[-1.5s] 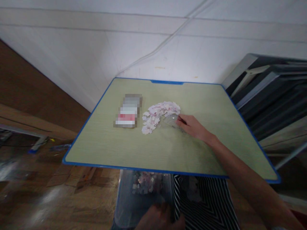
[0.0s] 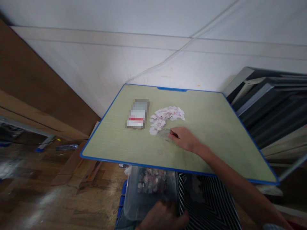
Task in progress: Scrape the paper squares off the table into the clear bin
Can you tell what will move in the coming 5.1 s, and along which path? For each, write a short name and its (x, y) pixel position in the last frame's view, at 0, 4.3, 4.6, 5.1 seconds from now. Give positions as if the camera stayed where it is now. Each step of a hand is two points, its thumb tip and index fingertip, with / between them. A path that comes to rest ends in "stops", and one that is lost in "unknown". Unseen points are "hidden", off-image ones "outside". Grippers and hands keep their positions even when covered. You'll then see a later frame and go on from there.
clear plastic protractor: (165, 135) (171, 133) (165, 132) (171, 132)
left hand: (179, 217)/(185, 211) (188, 216)/(178, 214) stops
right hand: (169, 136)/(173, 141) (174, 131)/(180, 134) (169, 132)/(174, 135) (173, 132)/(180, 134)

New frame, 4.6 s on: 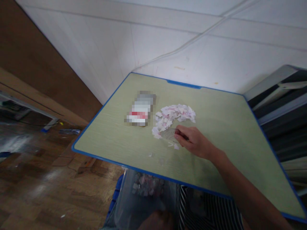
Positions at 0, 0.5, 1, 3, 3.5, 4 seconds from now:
clear plastic protractor: (170, 135) (177, 136) (170, 140) (166, 138) (173, 135) (176, 132)
right hand: (175, 136)/(181, 140) (181, 136)/(188, 140) (176, 139)/(182, 143) (172, 140)/(176, 144) (178, 135)/(183, 140) (179, 133)/(184, 138)

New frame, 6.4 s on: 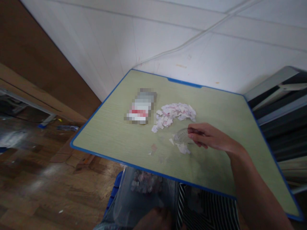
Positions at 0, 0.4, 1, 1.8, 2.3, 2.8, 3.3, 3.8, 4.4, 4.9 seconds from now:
clear plastic protractor: (183, 136) (189, 141) (182, 128) (191, 157) (209, 179) (221, 175) (220, 184) (186, 138) (155, 148) (150, 160)
small bunch of white paper squares: (182, 148) (184, 147) (184, 147) (191, 162) (208, 186) (199, 200) (199, 200) hidden hidden hidden
few pink and gray paper squares: (154, 150) (154, 150) (154, 150) (154, 150) (154, 150) (154, 150) (154, 150) (154, 150) (151, 157) (147, 172)
right hand: (186, 136)/(195, 141) (191, 140)/(200, 144) (186, 128)/(189, 132) (194, 154)/(196, 160) (216, 179)/(220, 188) (229, 179)/(231, 186) (228, 187)/(229, 194) (189, 139)/(194, 147) (162, 148)/(168, 154) (156, 160)/(163, 165)

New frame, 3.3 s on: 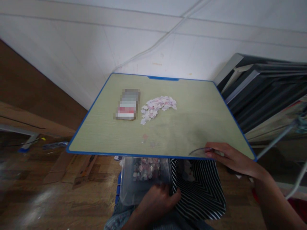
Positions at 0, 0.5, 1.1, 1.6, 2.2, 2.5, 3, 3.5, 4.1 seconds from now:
clear plastic protractor: (200, 152) (171, 124) (147, 138) (143, 148) (151, 140) (167, 110) (164, 114) (162, 112) (171, 120)
few pink and gray paper squares: (146, 139) (146, 139) (143, 145) (142, 158) hidden hidden hidden hidden hidden
right hand: (205, 152)/(208, 157) (174, 125)/(179, 130) (152, 137)/(158, 140) (149, 147)/(156, 150) (156, 140)/(164, 143) (169, 111)/(173, 113) (167, 113)/(170, 114) (166, 113)/(167, 114) (174, 119)/(178, 122)

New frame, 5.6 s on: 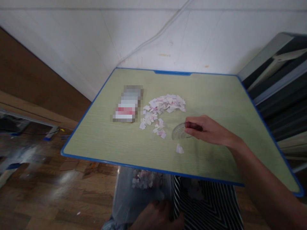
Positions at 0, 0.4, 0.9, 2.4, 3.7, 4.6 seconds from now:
clear plastic protractor: (181, 132) (176, 128) (175, 128) (174, 129) (179, 125) (186, 133)
pinkish-brown paper square: hidden hidden (162, 135) (162, 135) (174, 141) (174, 141)
right hand: (184, 129)/(193, 133) (180, 128)/(186, 132) (180, 128)/(187, 131) (179, 129)/(183, 132) (184, 124)/(190, 128) (190, 131)/(200, 136)

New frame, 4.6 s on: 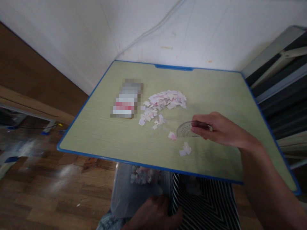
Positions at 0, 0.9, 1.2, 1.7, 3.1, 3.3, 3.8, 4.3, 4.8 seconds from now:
clear plastic protractor: (187, 130) (184, 121) (194, 134) (190, 128) (184, 132) (178, 137) (174, 122) (174, 121) (171, 128)
pinkish-brown paper square: (174, 137) (174, 137) (174, 137) (174, 137) (174, 142) (168, 144) (166, 145) stops
right hand: (191, 129)/(201, 134) (190, 123)/(197, 128) (197, 133)/(208, 138) (195, 129)/(203, 134) (187, 129)/(195, 133) (178, 134)/(185, 137) (179, 122)/(184, 125) (178, 120)/(183, 124) (175, 127)/(180, 131)

